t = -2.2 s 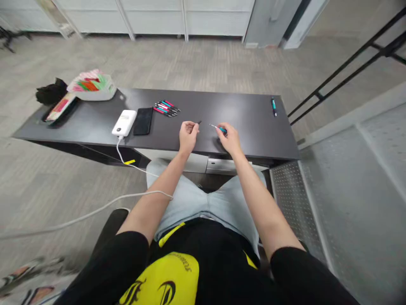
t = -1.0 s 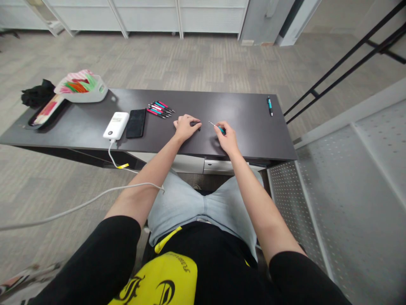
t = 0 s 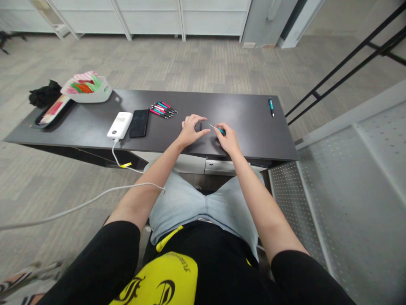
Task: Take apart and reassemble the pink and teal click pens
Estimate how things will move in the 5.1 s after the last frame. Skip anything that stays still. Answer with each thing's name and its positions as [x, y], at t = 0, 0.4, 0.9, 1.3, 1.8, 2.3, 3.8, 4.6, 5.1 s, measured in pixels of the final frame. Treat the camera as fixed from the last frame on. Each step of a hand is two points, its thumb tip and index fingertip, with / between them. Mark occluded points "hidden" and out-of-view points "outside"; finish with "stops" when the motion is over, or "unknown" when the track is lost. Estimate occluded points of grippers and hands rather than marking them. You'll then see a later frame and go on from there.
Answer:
small pen spring: [208, 124] [205, 119] [201, 118] hidden hidden hidden hidden [205, 129] [205, 129]
left hand: [207, 131]/[207, 122] [202, 120]/[203, 122] [200, 119]/[197, 119] [207, 130]/[209, 122] [206, 131]/[207, 124] [206, 131]/[207, 122] [212, 140]/[214, 141] [195, 128]/[198, 127] [186, 127]/[185, 122]
right hand: [212, 128]/[214, 131] [213, 128]/[215, 131] [214, 127]/[216, 129] [214, 126]/[216, 129] [213, 126]/[217, 130] [214, 126]/[216, 130] [218, 121]/[220, 125] [217, 124]/[219, 126] [216, 129]/[218, 128]

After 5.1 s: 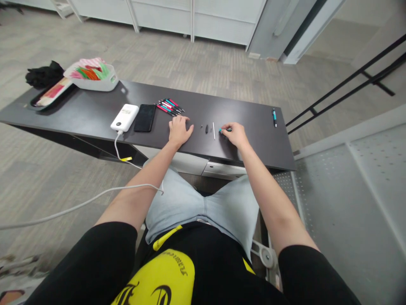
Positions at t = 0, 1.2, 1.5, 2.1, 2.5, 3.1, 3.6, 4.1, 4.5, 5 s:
teal pen barrel: [226, 130] [232, 126] [229, 128] [224, 131] [224, 131] [228, 130] [235, 123] [228, 127] [214, 133] [213, 134]
small white pen click piece: hidden [218, 129] [218, 129] [218, 129] [218, 129] [218, 129] [211, 128] [203, 127] [204, 129] hidden
left hand: [191, 127]/[191, 122] [191, 127]/[190, 123] [191, 127]/[191, 123] [190, 127]/[189, 123] [190, 127]/[190, 123] [207, 128]/[207, 124] [212, 127]/[214, 128] [203, 130]/[200, 129] [202, 129]/[202, 130] [205, 133]/[203, 133]
right hand: [221, 132]/[223, 131] [229, 127]/[232, 125] [227, 130]/[229, 128] [228, 132]/[227, 131] [229, 131]/[225, 131] [228, 133]/[228, 132] [234, 124]/[234, 122] [225, 129]/[224, 127] [213, 135]/[210, 133] [209, 135]/[208, 135]

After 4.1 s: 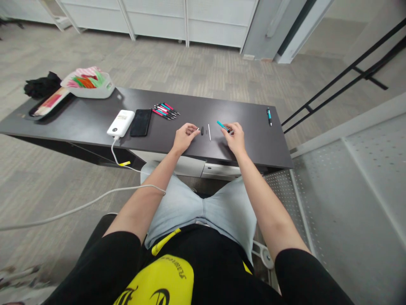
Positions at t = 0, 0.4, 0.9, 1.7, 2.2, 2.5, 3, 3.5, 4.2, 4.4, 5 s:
teal pen barrel: [223, 127] [210, 134] [209, 135] [223, 127] [222, 129] [222, 129] [222, 129] [224, 128] [218, 131] [218, 130] [210, 133]
white ink refill: [209, 132] [209, 132] [209, 132] [209, 132] [209, 132] [210, 133] [212, 135] [206, 127] [203, 129] stops
left hand: [199, 131]/[196, 131] [198, 131]/[198, 132] [201, 134]/[199, 134] [202, 131]/[198, 135] [206, 143]/[210, 137] [210, 145]/[210, 145] [205, 142]/[203, 142] [199, 131]/[196, 132] [197, 128]/[192, 129] [197, 127]/[192, 129] [205, 131]/[199, 128]
right hand: [221, 129]/[219, 127] [209, 136]/[207, 135] [205, 136]/[205, 136] [219, 125]/[222, 129] [219, 124]/[220, 130] [220, 125]/[222, 131] [220, 125]/[221, 131] [220, 124]/[220, 127] [212, 129]/[212, 130] [213, 129]/[213, 130] [208, 134]/[203, 133]

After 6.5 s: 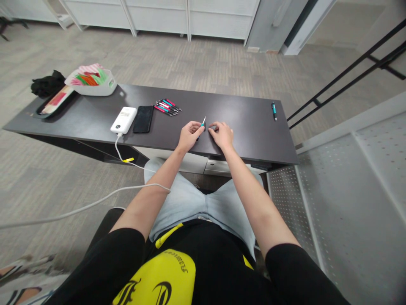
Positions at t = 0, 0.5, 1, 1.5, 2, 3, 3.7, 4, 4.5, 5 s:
black pen grip section: [205, 126] [205, 126] [205, 126] [205, 126] [205, 126] [218, 124] [214, 126] [212, 127] stops
white ink refill: [204, 120] [211, 127] [212, 128] [206, 123] [200, 117] [211, 126] hidden hidden hidden hidden
small pen spring: [209, 128] [219, 124] [216, 125] [212, 129] [201, 114] hidden hidden hidden hidden hidden
left hand: [207, 127]/[200, 128] [211, 133]/[205, 132] [211, 134]/[206, 133] [214, 134]/[206, 133] [202, 121]/[196, 124] [206, 131]/[204, 131] stops
right hand: [209, 129]/[208, 129] [216, 120]/[223, 124] [214, 122]/[220, 125] [208, 127]/[215, 124] [205, 129]/[206, 123] [218, 118]/[221, 123] [213, 120]/[219, 123] [211, 122]/[217, 126] [210, 120]/[221, 133] [209, 121]/[218, 133]

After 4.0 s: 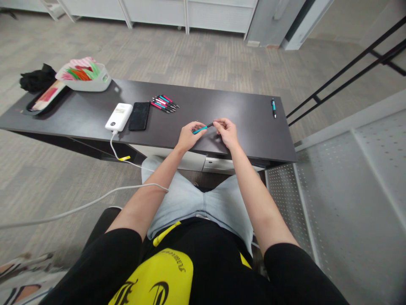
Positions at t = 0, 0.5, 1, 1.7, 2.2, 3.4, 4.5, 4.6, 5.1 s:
teal pen barrel: [200, 130] [199, 128] [198, 129] [200, 129] [200, 129] [200, 131] [189, 123] [186, 123] [194, 125]
black pen grip section: [210, 125] [210, 128] [210, 126] [211, 127] [211, 126] [209, 128] [196, 114] [193, 112] [203, 118]
small metal pen tip cone: hidden hidden hidden hidden hidden hidden [197, 122] [197, 122] [212, 119]
left hand: [205, 131]/[204, 130] [206, 131]/[204, 130] [205, 130]/[203, 129] [206, 132]/[203, 128] [203, 129]/[206, 129] [203, 132]/[204, 132] [192, 118]/[194, 119] [189, 117]/[190, 117] [199, 123]/[199, 122]
right hand: [209, 119]/[215, 123] [208, 117]/[219, 130] [207, 118]/[216, 131] [209, 117]/[218, 131] [212, 117]/[219, 131] [206, 117]/[219, 131] [207, 119]/[211, 127] [203, 123]/[204, 124] [208, 118]/[212, 120]

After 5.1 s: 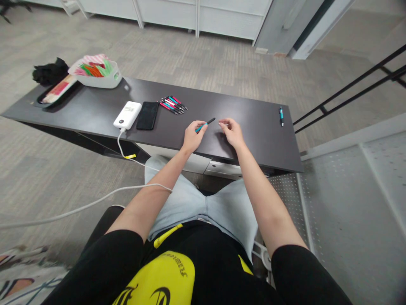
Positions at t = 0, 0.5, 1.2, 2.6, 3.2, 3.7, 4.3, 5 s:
teal pen barrel: [200, 128] [205, 132] [207, 133] [208, 133] [209, 133] [209, 134] [213, 132] [247, 120]
black pen grip section: [211, 121] [216, 129] [218, 131] [218, 131] [219, 131] [219, 132] [220, 129] [242, 109]
small metal pen tip cone: [219, 123] [223, 128] [224, 131] [224, 131] [225, 131] [225, 132] [225, 127] [242, 103]
left hand: [205, 126]/[206, 125] [210, 134]/[210, 134] [210, 135]/[211, 135] [211, 134]/[211, 136] [212, 134]/[211, 137] [212, 134]/[211, 137] [217, 134]/[214, 136] [213, 136]/[212, 138]
right hand: [215, 121]/[219, 123] [220, 126]/[224, 129] [219, 122]/[225, 136] [217, 123]/[225, 135] [219, 122]/[228, 135] [218, 123]/[229, 135] [215, 129]/[218, 134] [243, 121]/[251, 124]

